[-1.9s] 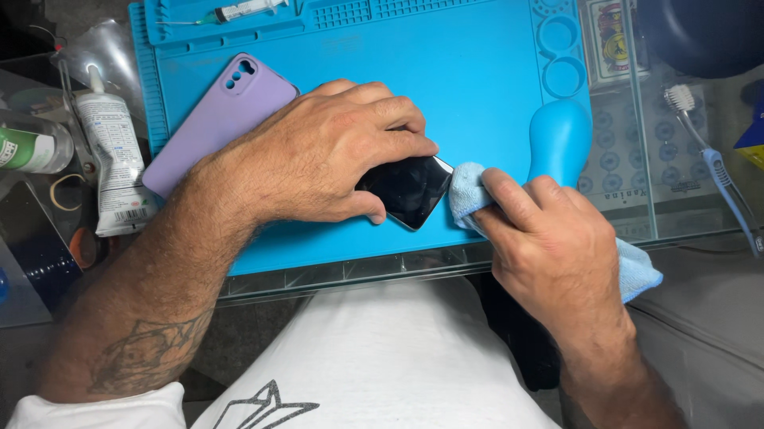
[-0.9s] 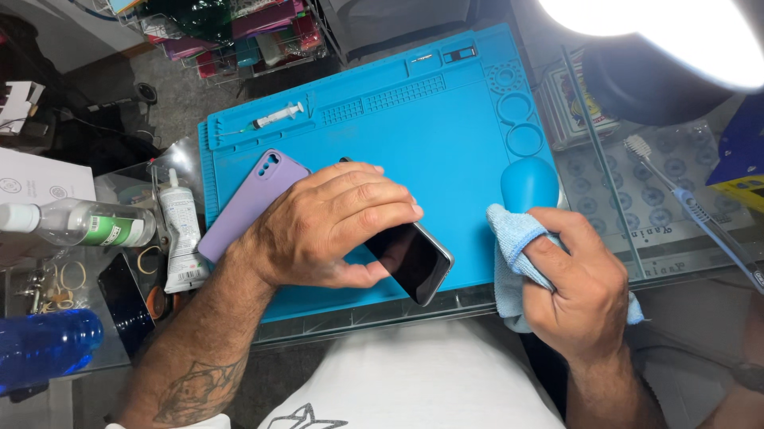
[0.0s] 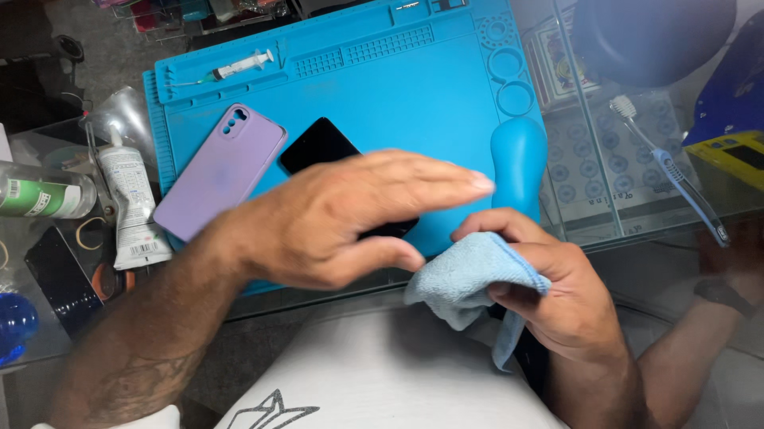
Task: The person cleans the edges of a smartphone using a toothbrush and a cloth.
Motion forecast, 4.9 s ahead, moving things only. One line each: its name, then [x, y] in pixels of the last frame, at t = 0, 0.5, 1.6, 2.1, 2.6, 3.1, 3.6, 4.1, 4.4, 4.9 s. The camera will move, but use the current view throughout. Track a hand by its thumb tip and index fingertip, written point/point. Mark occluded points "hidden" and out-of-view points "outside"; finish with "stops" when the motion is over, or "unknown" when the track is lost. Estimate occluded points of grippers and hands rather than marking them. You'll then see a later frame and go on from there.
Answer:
black smartphone: [343, 169] [343, 169] [342, 203] [345, 205] [349, 201] [343, 203] [338, 193] [337, 192] [330, 188] [331, 182]
light blue microfiber cloth: [475, 276] [498, 327] [432, 225] [431, 231] [457, 238] [452, 232] [419, 251] [432, 242] [451, 242] [387, 263]
left hand: [419, 270]/[473, 195] [416, 309]/[415, 274] [351, 208]/[394, 192] [345, 210]/[394, 192] [341, 229]/[395, 188] [341, 230]/[396, 183] [341, 234]/[392, 157] [343, 228]/[394, 155] [330, 226]/[375, 135] [311, 191]/[348, 112]
right hand: [497, 289]/[478, 286] [553, 313]/[532, 271] [473, 251]/[449, 252] [465, 247]/[449, 260] [502, 263]/[466, 259] [492, 266]/[457, 249] [459, 267]/[433, 271] [458, 271]/[434, 274] [473, 268]/[434, 245] [429, 280]/[405, 280]

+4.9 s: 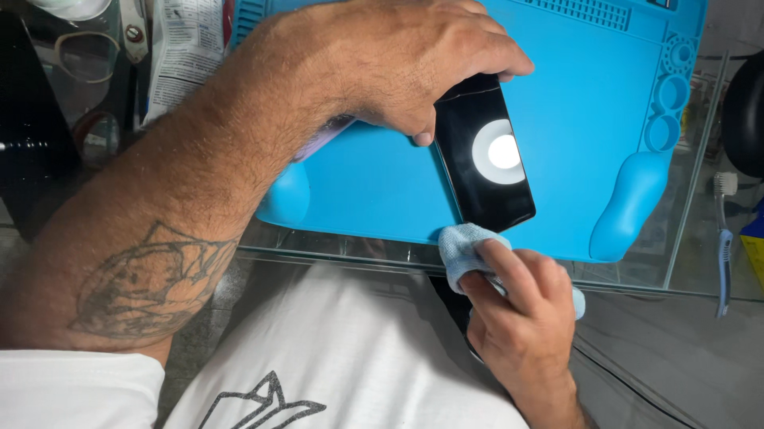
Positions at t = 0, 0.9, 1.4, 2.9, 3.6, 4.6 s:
black smartphone: [481, 150] [473, 157] [472, 154] [450, 170] [447, 158] [445, 160]
light blue microfiber cloth: [469, 251] [510, 231] [488, 222] [454, 131] [506, 214] [520, 219]
left hand: [418, 140]/[521, 73] [416, 135]/[521, 70] [402, 112]/[492, 59] [414, 110]/[504, 57] [417, 113]/[508, 74] [397, 110]/[499, 65]
right hand: [517, 286]/[486, 276] [527, 273]/[499, 244] [490, 264]/[487, 246] [492, 166]/[463, 141] [537, 194]/[489, 163] [542, 200]/[508, 189]

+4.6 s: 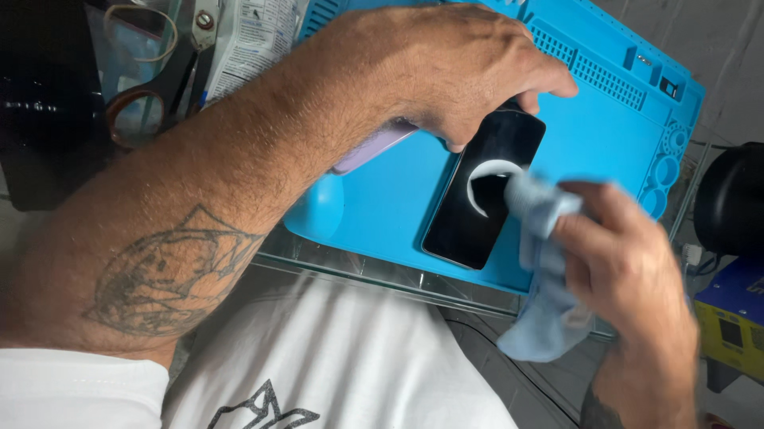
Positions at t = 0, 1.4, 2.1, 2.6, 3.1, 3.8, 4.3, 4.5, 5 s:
black smartphone: [483, 188] [483, 191] [489, 185] [487, 184] [488, 183] [482, 193] [493, 191] [520, 190] [544, 203]
light blue microfiber cloth: [542, 256] [537, 240] [501, 233] [481, 298] [496, 266] [533, 320] [583, 319] [598, 318] [523, 291]
left hand: [446, 132]/[555, 111] [457, 113]/[529, 114] [466, 103]/[561, 96] [464, 99]/[555, 101] [469, 101]/[557, 93] [450, 156]/[578, 134] [458, 180]/[549, 163] [478, 194]/[539, 146] [481, 169]/[501, 179]
right hand: [567, 242]/[536, 226] [563, 211]/[527, 195] [532, 253]/[497, 239] [527, 310]/[510, 316] [527, 293]/[513, 308] [561, 330]/[541, 338] [609, 334]/[596, 298] [622, 339]/[612, 331] [547, 317]/[524, 321]

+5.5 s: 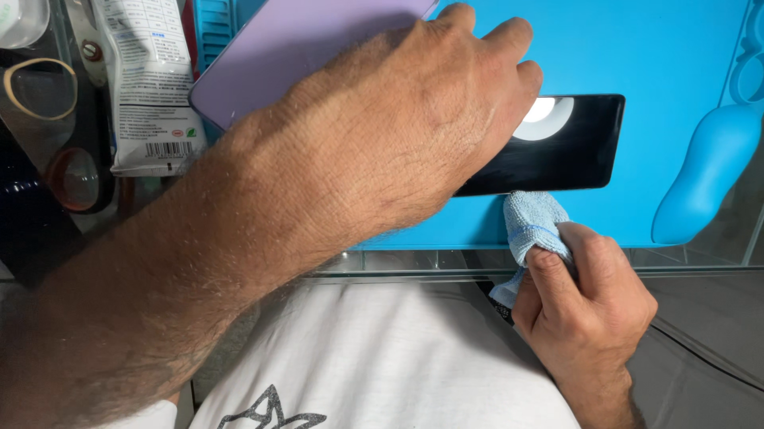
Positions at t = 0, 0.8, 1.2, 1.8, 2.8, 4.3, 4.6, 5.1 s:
black smartphone: [528, 145] [538, 146] [539, 150] [539, 154] [512, 161] [479, 164] [513, 151] [526, 138]
light blue microfiber cloth: [531, 235] [526, 227] [558, 225] [566, 221] [517, 251] [558, 244] [730, 227] [668, 186]
left hand: [443, 111]/[467, 121] [450, 120]/[486, 124] [457, 129]/[487, 131] [451, 134]/[477, 139] [434, 100]/[439, 136] outside/[401, 90] [479, 225]/[442, 126] [437, 169]/[455, 137]
right hand: [565, 264]/[541, 272] [554, 263]/[529, 260] [569, 268]/[538, 255] [574, 268]/[545, 245] [523, 279]/[499, 280] [575, 267]/[568, 272] outside [760, 130]/outside

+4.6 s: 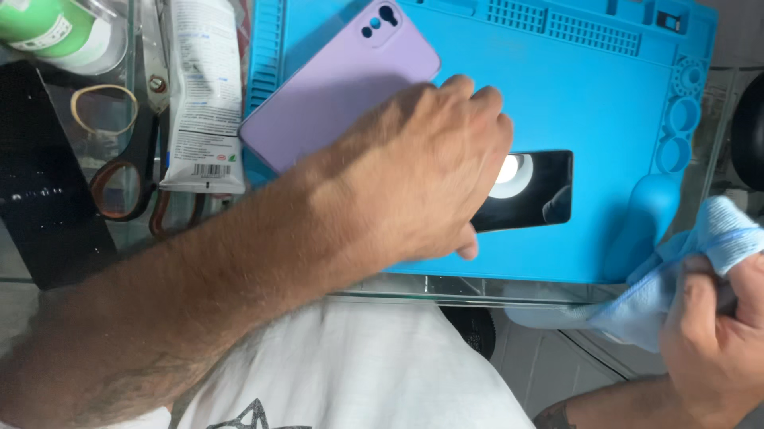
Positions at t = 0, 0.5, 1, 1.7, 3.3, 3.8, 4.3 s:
black smartphone: [507, 193] [518, 184] [508, 203] [506, 188] [633, 29] [615, 46] [624, 35]
light blue microfiber cloth: [674, 272] [605, 226] [596, 205] [595, 187] stops
left hand: [476, 253]/[452, 169] [444, 203]/[462, 178] [459, 247]/[493, 160] [464, 284]/[462, 106] unknown
right hand: [699, 266]/[706, 231] [689, 193]/[701, 182] [586, 181]/[722, 104] [513, 239]/[522, 144] [577, 127]/[603, 51] [572, 138]/[609, 47] [574, 149]/[611, 45]

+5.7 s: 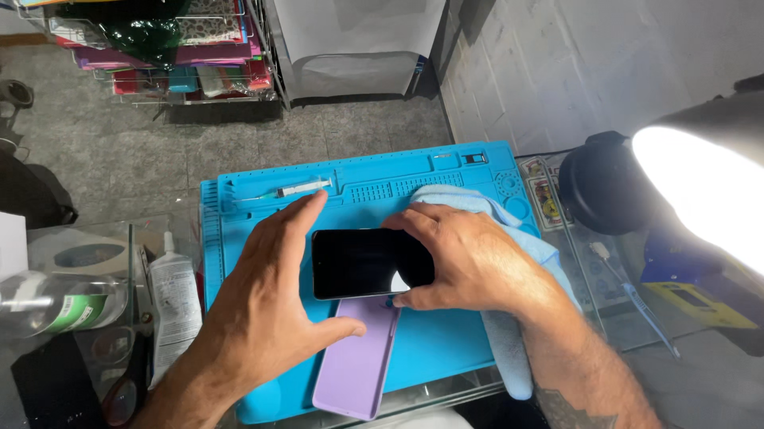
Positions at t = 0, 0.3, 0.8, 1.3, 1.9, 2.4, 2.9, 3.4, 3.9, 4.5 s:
black smartphone: [375, 262] [375, 260] [371, 255] [354, 261] [329, 251] [331, 249] [321, 252] [319, 274] [317, 223] [319, 226]
small black SIM tray: [475, 158] [475, 158] [475, 158] [475, 158] [475, 158] hidden hidden hidden [384, 269] [323, 281]
left hand: [362, 338]/[328, 204] [368, 331]/[351, 220] [376, 316]/[343, 220] [385, 313]/[362, 229] [353, 294]/[337, 229] [360, 299]/[343, 230] [348, 298]/[329, 228] [357, 318]/[327, 247] [358, 266]/[316, 209] [357, 281]/[328, 215]
right hand: [402, 309]/[388, 232] [399, 304]/[387, 229] [395, 312]/[377, 227] [381, 322]/[359, 240] [485, 166]/[476, 156] [486, 172]/[480, 156] [483, 181]/[477, 168] [497, 189]/[488, 189] [408, 245]/[401, 253] [364, 254]/[358, 281]

